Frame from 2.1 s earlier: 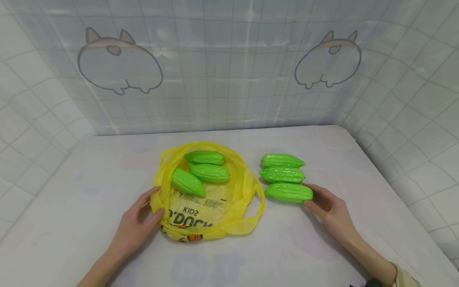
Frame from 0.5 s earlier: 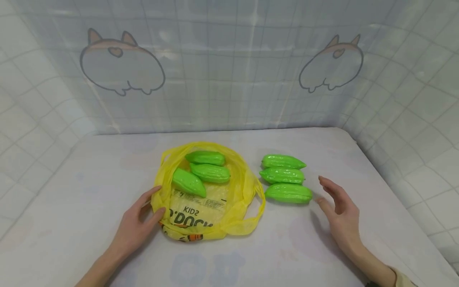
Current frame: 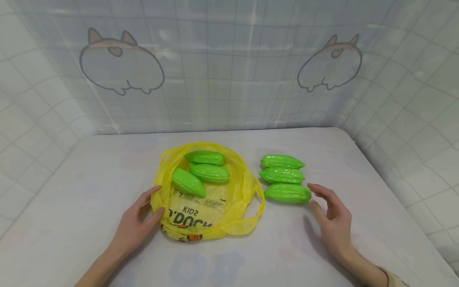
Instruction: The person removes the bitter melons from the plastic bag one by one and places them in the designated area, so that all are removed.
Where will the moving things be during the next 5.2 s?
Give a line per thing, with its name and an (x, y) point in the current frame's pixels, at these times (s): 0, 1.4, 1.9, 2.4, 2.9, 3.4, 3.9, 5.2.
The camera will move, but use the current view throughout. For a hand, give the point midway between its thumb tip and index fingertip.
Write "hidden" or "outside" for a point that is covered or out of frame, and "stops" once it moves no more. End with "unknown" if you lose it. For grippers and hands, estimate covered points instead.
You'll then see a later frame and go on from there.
right hand: (307, 197) (242, 204) (230, 195) (226, 185) (221, 176) (218, 175) (217, 175) (221, 174)

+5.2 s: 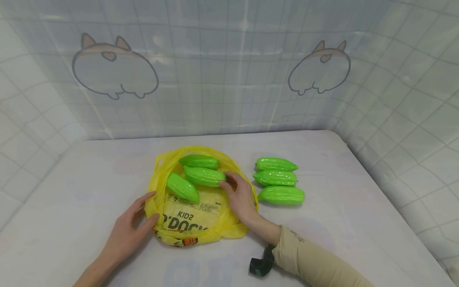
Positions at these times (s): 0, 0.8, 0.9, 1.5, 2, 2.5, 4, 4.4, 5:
green bitter melon: (205, 177) (203, 181) (204, 182) (210, 186) (217, 187) (234, 189) (295, 172) (306, 169) (320, 167)
right hand: (215, 178) (216, 180) (217, 182) (224, 185) (232, 187) (248, 188) (309, 173) (320, 171) (334, 169)

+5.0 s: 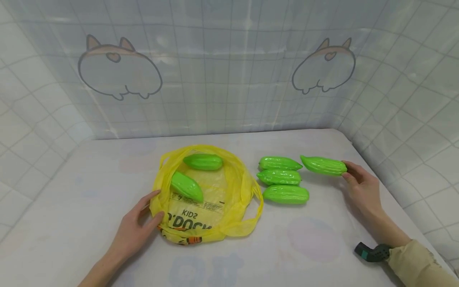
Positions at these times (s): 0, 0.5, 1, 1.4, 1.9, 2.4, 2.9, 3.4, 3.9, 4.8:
right hand: (339, 168) (341, 170) (338, 171) (338, 170) (339, 169) (340, 169) (342, 170) (347, 169) (339, 171) (274, 193)

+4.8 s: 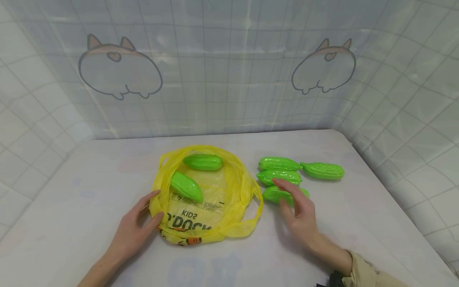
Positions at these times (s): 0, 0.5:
right hand: (275, 193) (242, 198)

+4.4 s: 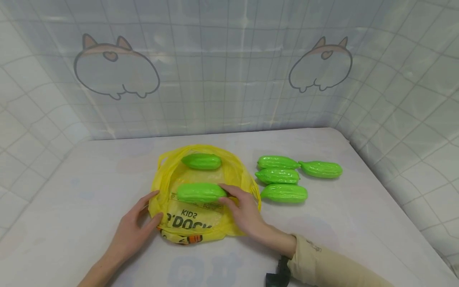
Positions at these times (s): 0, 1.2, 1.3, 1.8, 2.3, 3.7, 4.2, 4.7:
green bitter melon: (201, 193) (217, 193) (219, 193) (224, 193) (233, 192) (252, 190) (270, 185) (282, 182)
right hand: (213, 193) (229, 193) (230, 194) (237, 195) (247, 196) (266, 195) (285, 191) (298, 189)

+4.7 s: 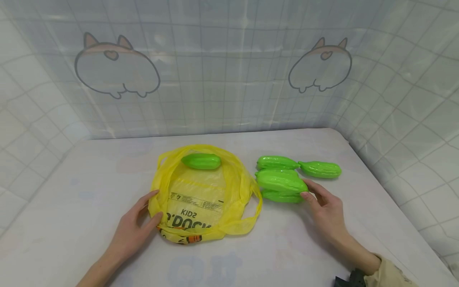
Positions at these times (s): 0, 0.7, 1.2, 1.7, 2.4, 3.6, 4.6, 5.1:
green bitter melon: (281, 182) (308, 176) (316, 175) (327, 177) (326, 182) (323, 183) stops
right hand: (298, 189) (324, 181) (335, 180) (344, 182) (342, 185) (338, 186) (337, 187) (347, 182)

